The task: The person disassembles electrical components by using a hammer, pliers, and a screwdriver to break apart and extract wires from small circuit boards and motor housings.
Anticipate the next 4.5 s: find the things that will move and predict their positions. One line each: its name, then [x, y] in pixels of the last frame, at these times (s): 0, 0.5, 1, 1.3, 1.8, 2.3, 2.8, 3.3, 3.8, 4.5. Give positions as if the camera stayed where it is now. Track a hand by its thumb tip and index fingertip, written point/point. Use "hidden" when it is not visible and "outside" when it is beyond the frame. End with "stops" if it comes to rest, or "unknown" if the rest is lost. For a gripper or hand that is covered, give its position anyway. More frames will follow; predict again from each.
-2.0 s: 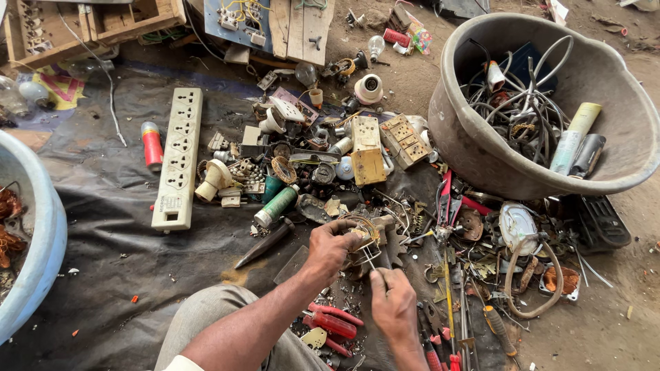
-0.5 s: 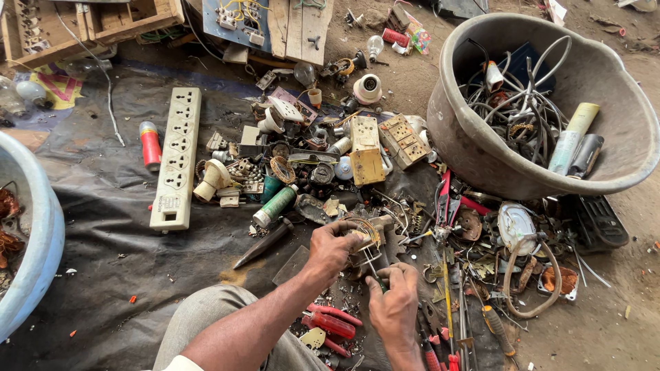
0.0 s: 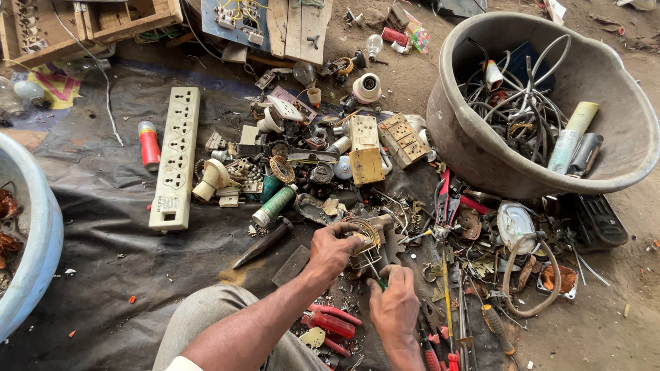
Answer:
ring-shaped copper wire coil assembly: [360, 239] [361, 237] [375, 253] [375, 231] [402, 259] [386, 263] [356, 256] [419, 260] [390, 269] [388, 261]
green-handled screwdriver: [378, 278] [380, 279] [391, 279] [396, 300] [396, 290] [407, 290] [420, 290] [433, 290] [416, 289] [395, 288]
left hand: [361, 240]/[358, 228] [359, 234]/[357, 225] [368, 251]/[368, 239] [369, 247]/[372, 231] [366, 305]/[378, 294] [347, 229]/[355, 235] [354, 233]/[369, 243] [338, 219]/[374, 232] [374, 241]/[379, 247] [372, 244]/[374, 240]
right hand: [372, 280]/[385, 271] [375, 282]/[378, 275] [376, 267]/[379, 272] [397, 270]/[396, 261] [415, 267]/[401, 250] [413, 263]/[398, 244] [369, 280]/[363, 256] [446, 274]/[445, 253] [414, 263]/[396, 247] [409, 259]/[404, 247]

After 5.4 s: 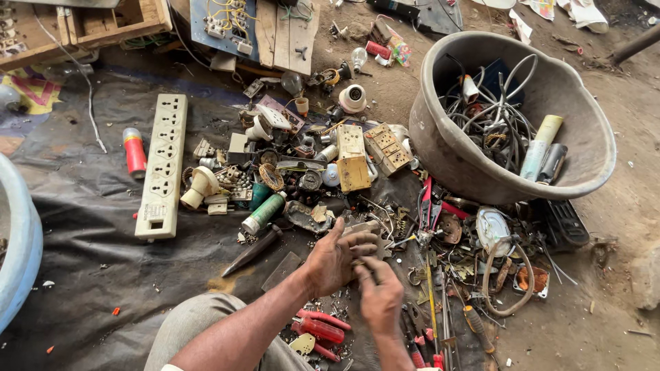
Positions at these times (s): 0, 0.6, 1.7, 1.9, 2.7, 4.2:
green-handled screwdriver: [380, 294] [378, 295] hidden hidden [477, 243] [295, 360]
gray metal housing: [308, 217] [308, 217] [308, 217] [308, 217] [308, 217] [330, 263]
left hand: [340, 218]/[377, 236] [365, 257]/[370, 256] [362, 252]/[369, 259] [362, 252]/[368, 260] [265, 178]/[269, 177] [319, 275]/[315, 273]
right hand: [365, 263]/[366, 252] [382, 262]/[374, 262] [378, 262]/[375, 254] [378, 264]/[374, 254] [494, 208]/[492, 202] [348, 286]/[352, 266]

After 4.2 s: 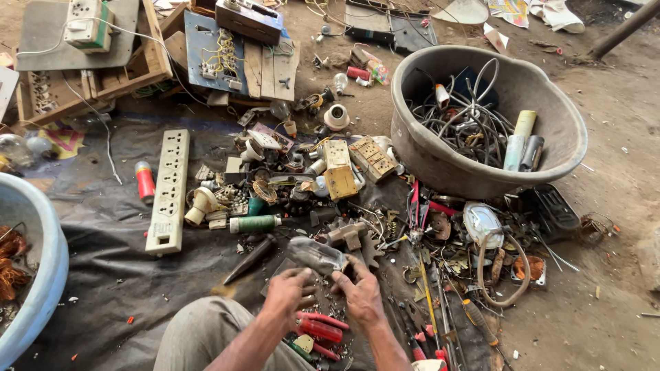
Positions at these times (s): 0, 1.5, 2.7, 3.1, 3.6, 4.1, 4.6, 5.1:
metal-handled hammer: [351, 238] [404, 261] [369, 245] [400, 254] [354, 248] [376, 248] [350, 266] [366, 262]
gray metal housing: [317, 256] [322, 255] [326, 245] [324, 246] [324, 248] [325, 258] [324, 258] [325, 252]
left hand: [308, 267]/[307, 268] [321, 253]/[315, 251] [312, 252]/[316, 250] [309, 253]/[311, 253] [310, 252]/[311, 253] [318, 246]/[310, 257] [318, 247]/[312, 260] [317, 243]/[313, 250]
right hand: [336, 275]/[340, 258] [377, 291]/[373, 278] [364, 274]/[363, 283] [382, 283]/[382, 270] [353, 274]/[369, 271] [373, 279]/[368, 294] [350, 298]/[361, 301] [369, 284]/[361, 301]

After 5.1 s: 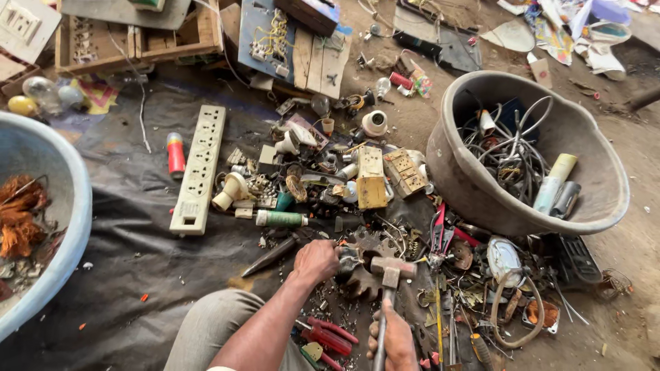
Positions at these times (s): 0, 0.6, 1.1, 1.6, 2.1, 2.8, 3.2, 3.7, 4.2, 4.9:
metal-handled hammer: [391, 278] [385, 268] [394, 265] [369, 270] [407, 272] [379, 276] stops
gray metal housing: [346, 259] [347, 257] [347, 255] [344, 259] [347, 258] [355, 235] [350, 262] [342, 263] [332, 256] [329, 256]
red-handled pliers: [325, 326] [325, 326] [325, 326] [325, 326] [325, 326] [325, 326] [317, 327] [326, 335] [376, 282] [357, 294]
left hand: [341, 249]/[334, 255] [336, 250]/[332, 254] [332, 255]/[332, 255] [334, 252]/[333, 255] [331, 257]/[328, 260] [344, 215]/[342, 229] [355, 234]/[348, 249] [347, 235]/[339, 250] [330, 221]/[315, 240] [326, 220]/[313, 240]
right hand: [389, 300]/[377, 316] [380, 301]/[389, 308] [387, 296]/[396, 295] [369, 302]/[376, 316] [389, 305]/[388, 304] [374, 308]/[393, 308] [327, 355]/[331, 330] [325, 357]/[337, 357] [372, 339]/[369, 319] [360, 334]/[350, 313]

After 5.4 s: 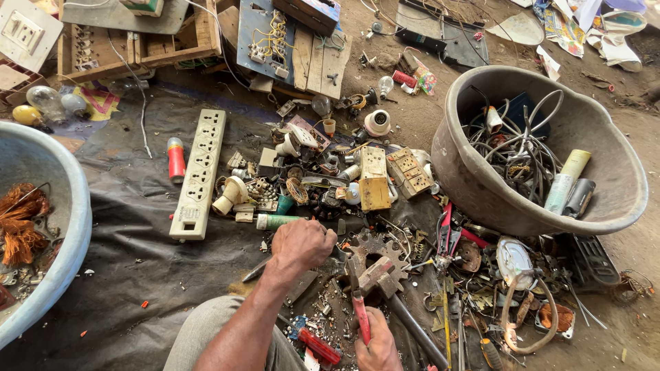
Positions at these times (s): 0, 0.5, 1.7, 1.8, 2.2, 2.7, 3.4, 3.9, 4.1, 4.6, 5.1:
gray metal housing: [332, 263] [334, 268] [333, 272] [332, 272] [326, 286] [325, 297] [344, 288] [348, 272] [352, 266] [366, 266] [347, 250]
red-handled pliers: [359, 302] [358, 313] [365, 310] [364, 310] [369, 320] [370, 335] [357, 331] [368, 304] [373, 296] [376, 298] [377, 312]
left hand: [331, 230]/[316, 250] [337, 237]/[327, 257] [335, 245]/[325, 255] [336, 246]/[329, 256] [330, 257]/[316, 268] [339, 275]/[324, 278] [361, 266]/[352, 273] [337, 235]/[334, 253] [341, 232]/[337, 251] [359, 241]/[345, 259] [336, 222]/[330, 243]
right hand: [365, 338]/[356, 318] [347, 349]/[342, 339] [369, 353]/[360, 319] [368, 353]/[359, 324] [386, 357]/[373, 323] [373, 358]/[384, 328] [354, 351]/[340, 350] [357, 315]/[367, 318] [361, 308]/[374, 309] [372, 307]/[379, 293] [377, 314]/[367, 305]

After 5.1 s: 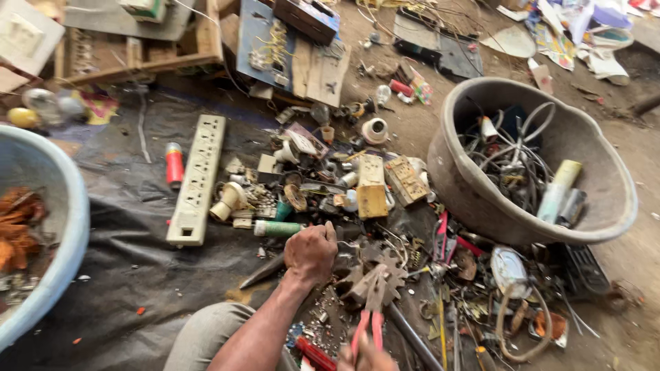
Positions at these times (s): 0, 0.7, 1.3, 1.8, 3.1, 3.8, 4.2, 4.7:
gray metal housing: [342, 250] [340, 239] [339, 253] [343, 267] [338, 272] [343, 279] [352, 285] [360, 290]
red-handled pliers: [372, 311] [371, 310] [369, 309] [359, 315] [362, 317] [372, 319] [367, 329] [360, 333]
left hand: [331, 222]/[325, 243] [329, 213]/[323, 236] [342, 221]/[329, 233] [353, 236]/[340, 243] [351, 246]/[343, 248] [358, 247]/[346, 257] [372, 244]/[347, 266] [372, 250]/[355, 276]
right hand: [372, 313]/[362, 304] [419, 341]/[410, 317] [359, 352]/[362, 323] [361, 362]/[358, 319] [361, 360]/[354, 340] [361, 345]/[381, 332] [353, 349]/[359, 330] [342, 354]/[338, 351]

